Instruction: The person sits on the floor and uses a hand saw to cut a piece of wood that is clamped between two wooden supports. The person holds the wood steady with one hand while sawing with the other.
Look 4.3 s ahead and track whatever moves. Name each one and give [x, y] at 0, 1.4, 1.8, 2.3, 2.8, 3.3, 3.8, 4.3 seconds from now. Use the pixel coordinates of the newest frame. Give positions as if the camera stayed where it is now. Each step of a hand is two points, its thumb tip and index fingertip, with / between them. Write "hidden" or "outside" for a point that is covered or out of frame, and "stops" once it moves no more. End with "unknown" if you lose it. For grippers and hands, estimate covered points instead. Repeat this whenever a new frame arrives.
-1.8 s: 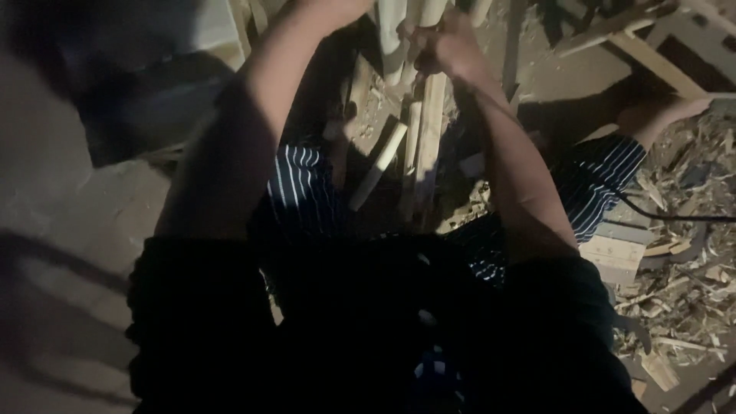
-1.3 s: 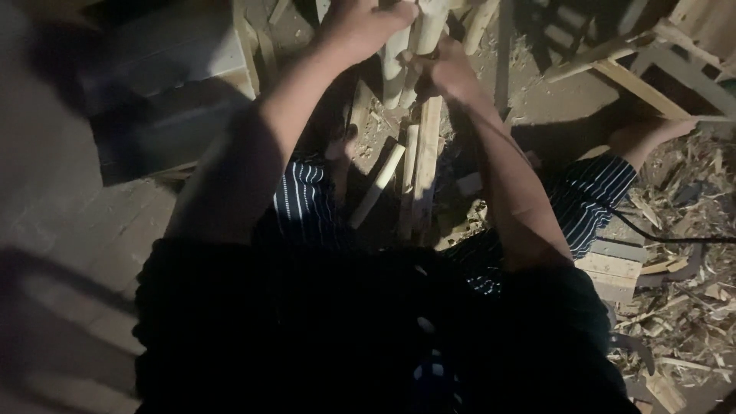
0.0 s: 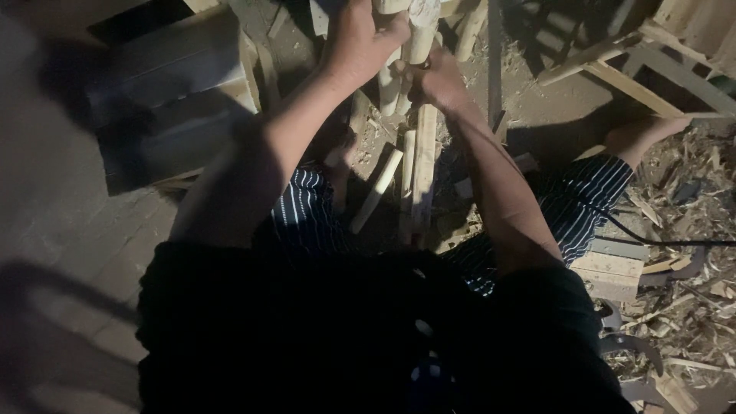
long pale wooden pole: [390, 25] [381, 16] [390, 19] [395, 32] [411, 31] [447, 1] outside outside
shorter round wooden stick: [416, 52] [433, 173] [461, 170] stops
left hand: [404, 17]/[392, 9] [385, 3]/outside [391, 18]/outside [404, 22]/[391, 4] [425, 19]/outside [448, 33]/outside outside outside
right hand: [397, 66]/[402, 66] [425, 158]/[438, 154] [429, 36]/[430, 18] [412, 22]/outside [425, 22]/outside [460, 6]/outside outside outside

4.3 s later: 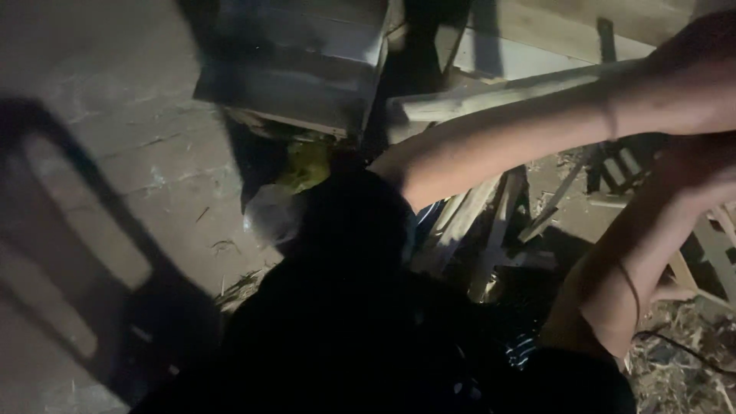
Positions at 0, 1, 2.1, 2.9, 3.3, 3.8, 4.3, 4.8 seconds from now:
long pale wooden pole: [609, 76] [456, 78] [479, 67] [484, 66] [477, 66] [470, 66] [467, 71] [460, 70]
hand saw with wooden handle: [572, 175] [572, 175] [572, 175] [572, 175] [583, 173] [587, 173] [586, 182] [598, 193]
left hand: outside [481, 92]/[508, 54] [483, 73]/[519, 68] [493, 73]/[528, 62] [488, 75]/[520, 61] [484, 77]/[514, 63] [488, 77]/[519, 60] [488, 77]/[520, 59]
right hand: outside [514, 81]/[502, 91] [520, 64]/[506, 75] [554, 216]/[566, 218] [517, 227]/[545, 220] [533, 231]/[549, 215] [524, 237]/[540, 232] [534, 249]/[540, 251]

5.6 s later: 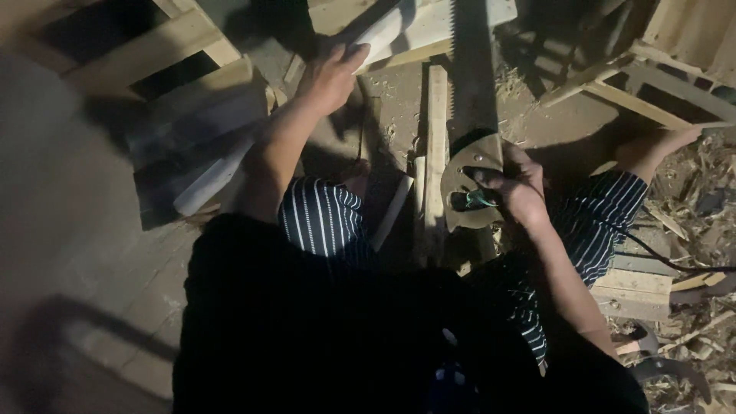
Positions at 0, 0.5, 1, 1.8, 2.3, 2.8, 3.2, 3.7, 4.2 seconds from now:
hand saw with wooden handle: [474, 103] [401, 88] [401, 86] [401, 103] [379, 68] [404, 104] [377, 67] [415, 122] [382, 67]
left hand: [347, 76]/[367, 48] [344, 76]/[363, 50] [356, 59]/[351, 36] [346, 43]/[346, 62] [347, 47]/[346, 66] stops
right hand: [476, 175]/[482, 147] [451, 158]/[440, 111] [454, 164]/[455, 154] [455, 198]/[447, 190] [438, 155]/[429, 153] [461, 201]/[464, 211] [430, 151]/[430, 166] [473, 226]/[475, 232] [432, 135]/[423, 137]

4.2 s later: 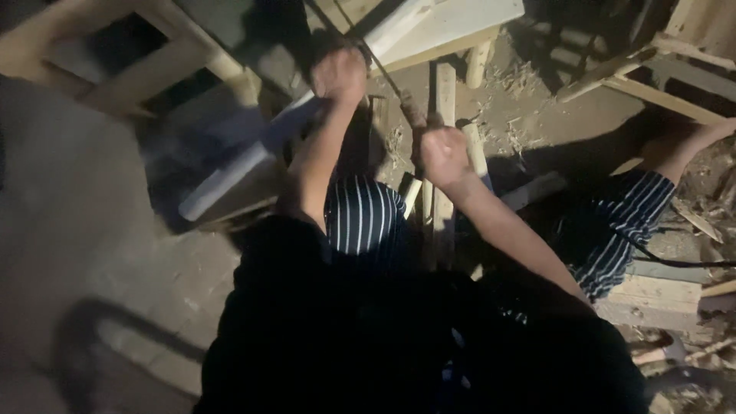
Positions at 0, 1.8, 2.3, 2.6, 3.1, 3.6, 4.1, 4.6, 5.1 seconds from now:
hand saw with wooden handle: [381, 69] [376, 55] [428, 136] [376, 57] [435, 138] [389, 72] [393, 77] [390, 81] [391, 83]
left hand: [352, 46]/[351, 64] [352, 52]/[356, 71] [350, 41]/[353, 52] [350, 40]/[355, 62] [351, 40]/[355, 55] [353, 43]/[345, 43] [349, 40]/[330, 15] [349, 45]/[334, 5] [348, 45]/[333, 4]
right hand: [436, 135]/[426, 139] [428, 138]/[425, 152] [487, 232]/[473, 195] [428, 120]/[411, 108] [494, 240]/[498, 245] [415, 120]/[417, 85] [425, 134]/[428, 114] [427, 134]/[426, 111] [423, 163]/[435, 129]

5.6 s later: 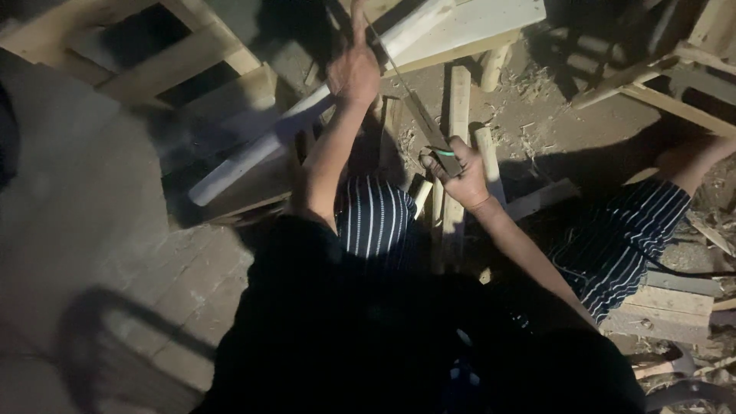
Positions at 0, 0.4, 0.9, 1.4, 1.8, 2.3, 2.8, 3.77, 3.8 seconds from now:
hand saw with wooden handle: [403, 80] [401, 78] [402, 77] [437, 129] [435, 126] [423, 105] [400, 70] [397, 58] [399, 60]
left hand: [361, 47]/[354, 2] [361, 42]/[350, 29] [363, 44]/[365, 69] [363, 42]/[366, 63] [366, 42]/[365, 64] [367, 40]/[364, 60] [365, 41]/[365, 57] [368, 47]/[368, 70] [367, 47]/[369, 70]
right hand: [427, 158]/[437, 155] [429, 152]/[448, 159] [429, 148]/[446, 156] [470, 206]/[475, 199] [469, 205]/[480, 216] [456, 185]/[465, 183] [440, 134]/[441, 127] [438, 136]/[432, 123] [438, 143]/[437, 136]

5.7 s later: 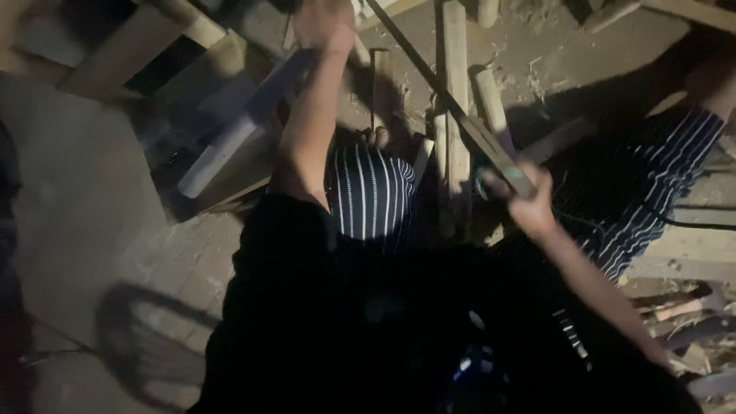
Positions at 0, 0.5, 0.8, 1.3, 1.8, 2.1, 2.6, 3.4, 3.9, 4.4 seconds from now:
long pale wooden pole: [311, 48] [314, 42] [317, 40] [322, 44] stops
hand saw with wooden handle: [439, 90] [376, 3] [438, 82] [386, 6] [456, 121] [385, 19] [458, 124] [446, 91] [385, 14] [458, 124]
left hand: outside/[338, 14] outside/[347, 17] outside/[342, 3] outside/[347, 8] outside/[351, 12] outside/[350, 14] outside/[354, 10] outside/[346, 2] outside/[346, 9] outside/[347, 2]
right hand: [502, 174]/[505, 173] [422, 48]/[415, 47] [482, 166]/[490, 154] [415, 76]/[423, 70] [509, 213]/[507, 215] [426, 100]/[433, 90] [498, 207]/[504, 212] [488, 177]/[499, 180] [430, 90]/[434, 79] [498, 209]/[519, 223]

